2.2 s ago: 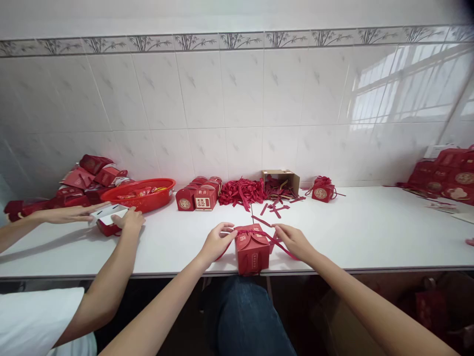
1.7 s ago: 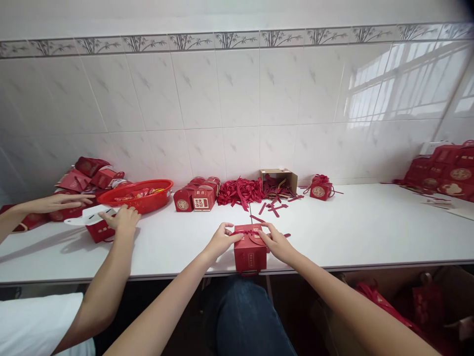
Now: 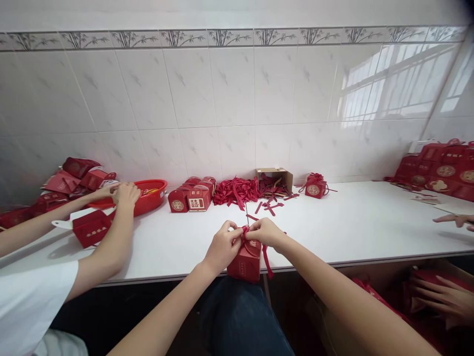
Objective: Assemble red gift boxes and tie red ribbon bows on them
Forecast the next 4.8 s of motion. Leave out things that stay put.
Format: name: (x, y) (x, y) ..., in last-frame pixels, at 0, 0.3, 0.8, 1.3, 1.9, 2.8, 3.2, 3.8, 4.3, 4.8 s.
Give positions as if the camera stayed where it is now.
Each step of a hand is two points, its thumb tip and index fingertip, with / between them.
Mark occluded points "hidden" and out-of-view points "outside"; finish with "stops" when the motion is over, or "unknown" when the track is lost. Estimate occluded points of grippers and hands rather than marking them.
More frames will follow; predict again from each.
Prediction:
red gift box: (245, 259) (244, 258) (244, 256) (246, 255) (246, 255) (272, 221) (327, 190) stops
red satin ribbon: (245, 232) (246, 234) (243, 232) (244, 233) (244, 235) (275, 205) (328, 182) stops
short red strip: hidden hidden hidden hidden hidden (268, 236) (268, 236) (264, 237) (243, 217) (242, 214)
short red strip: hidden hidden hidden hidden hidden (267, 239) (267, 239) (266, 238) (243, 212) (242, 212)
left hand: (240, 235)/(247, 239) (242, 237)/(248, 241) (240, 235)/(243, 239) (234, 230)/(236, 233) (231, 234)/(227, 240) (220, 238)/(219, 235) (221, 251)/(229, 243) (208, 232)/(205, 227) (226, 212)/(231, 203) (238, 206)/(240, 207)
right hand: (247, 237)/(252, 241) (249, 240)/(255, 239) (250, 238)/(252, 240) (256, 230)/(257, 232) (263, 236)/(267, 241) (277, 217)/(283, 205) (303, 228)/(308, 216) (267, 245)/(263, 231) (242, 220)/(244, 209) (241, 206)/(238, 207)

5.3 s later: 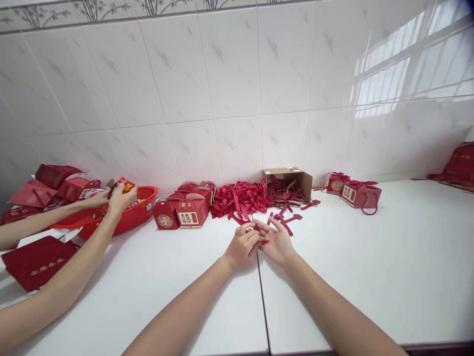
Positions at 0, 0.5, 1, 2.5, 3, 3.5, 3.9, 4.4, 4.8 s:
red gift box: (191, 213) (191, 213) (192, 211) (200, 238) (238, 283) (242, 324) (243, 322) outside outside
red satin ribbon: (257, 228) (263, 216) (257, 222) (249, 246) hidden outside (307, 353) (267, 324) outside
left hand: (258, 242)/(264, 244) (233, 223)/(235, 227) (200, 216)/(200, 219) (210, 252)/(186, 239) (228, 313)/(222, 261) (219, 289)/(230, 262) (243, 281)/(254, 268) (240, 258)/(245, 262) (232, 264)/(230, 231)
right hand: (270, 217)/(255, 219) (313, 210)/(299, 204) (311, 211)/(307, 207) (303, 235)/(300, 233) unknown

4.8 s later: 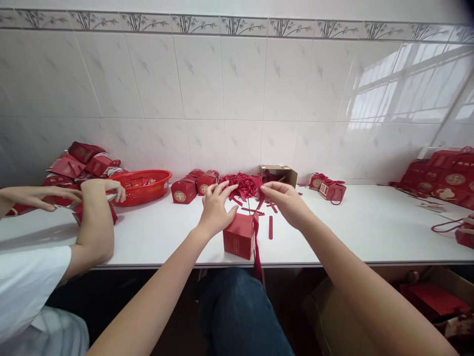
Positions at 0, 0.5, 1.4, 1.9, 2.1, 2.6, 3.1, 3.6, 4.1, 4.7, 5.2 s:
red gift box: (240, 236) (240, 236) (243, 240) (243, 239) (243, 239) (242, 240) (245, 245) (240, 245) stops
red satin ribbon: (256, 225) (257, 227) (258, 238) (252, 223) (252, 221) (250, 227) (245, 230) (241, 229) (241, 229) (242, 228) (241, 222)
left hand: (239, 204)/(238, 189) (223, 215)/(221, 213) (224, 209)/(225, 216) (213, 225)/(209, 232) (215, 223)/(211, 225) (239, 219)/(233, 226) (235, 230)/(223, 241) (226, 229)/(219, 240) (222, 235)/(216, 244) (211, 239)/(207, 245) (225, 248)/(226, 244)
right hand: (263, 186)/(260, 193) (253, 195)/(252, 203) (232, 216)/(235, 223) (263, 210)/(263, 208) (269, 220)/(269, 227) (255, 228)/(263, 236) (258, 226)/(264, 237) (261, 235)/(270, 241) (266, 239)/(270, 245) (266, 232)/(274, 244) (261, 253)/(263, 256)

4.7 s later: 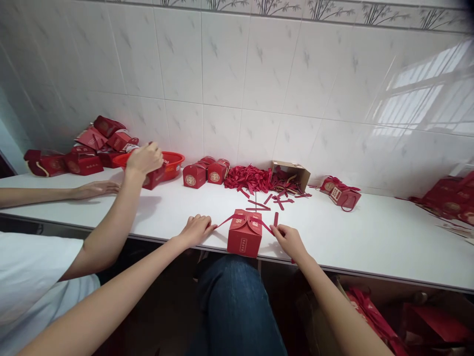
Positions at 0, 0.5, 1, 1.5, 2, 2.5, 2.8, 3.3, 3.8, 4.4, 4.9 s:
red satin ribbon: (247, 219) (247, 213) (248, 212) (248, 209) (248, 208) (248, 210) (248, 199) (247, 188) (252, 182) (247, 217) (246, 217)
left hand: (216, 224)/(211, 229) (229, 234)/(230, 231) (213, 207)/(210, 207) (212, 178)/(208, 179) (232, 157)/(229, 158) (243, 162)/(245, 161) (254, 168)/(251, 175) (250, 179)/(248, 189) (235, 183)/(238, 185) (204, 218)/(207, 217) (240, 215)/(237, 206)
right hand: (270, 226)/(277, 239) (263, 245)/(265, 248) (293, 213)/(284, 218) (290, 187)/(291, 190) (282, 167)/(279, 170) (261, 164)/(259, 163) (254, 166)/(252, 173) (258, 187)/(250, 188) (268, 182)/(262, 182) (293, 219)/(293, 217) (248, 227)/(250, 207)

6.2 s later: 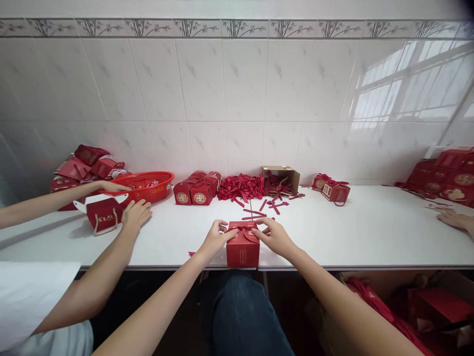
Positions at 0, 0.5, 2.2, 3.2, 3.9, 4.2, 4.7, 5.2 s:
left hand: (237, 229)/(228, 225) (235, 230)/(220, 222) (239, 232)/(247, 228) (237, 234)/(241, 236) (238, 219)/(242, 224) (243, 229)/(239, 237) (242, 223)/(236, 234) (233, 223)/(231, 233)
right hand: (253, 229)/(253, 223) (260, 231)/(271, 233) unknown

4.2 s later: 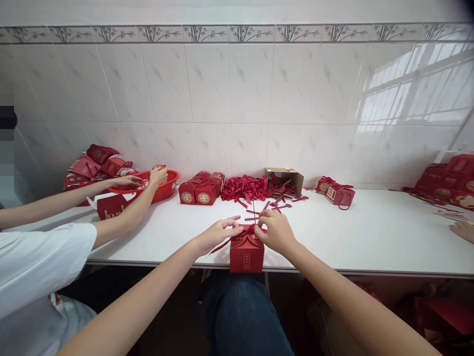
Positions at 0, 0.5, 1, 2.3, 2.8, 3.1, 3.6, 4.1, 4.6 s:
red gift box: (247, 251) (246, 250) (247, 249) (265, 248) (331, 190) stops
red satin ribbon: (247, 231) (245, 229) (246, 230) (264, 230) (331, 180) stops
left hand: (246, 228)/(241, 236) (245, 222)/(238, 233) (236, 222)/(233, 232) (238, 238)/(241, 229) (220, 244)/(222, 237) (224, 246)/(221, 234) stops
right hand: (257, 226)/(257, 232) (254, 224)/(254, 227) (264, 227)/(265, 231) (277, 260)/(270, 229) (326, 236)/(337, 234) (327, 236)/(340, 232) unknown

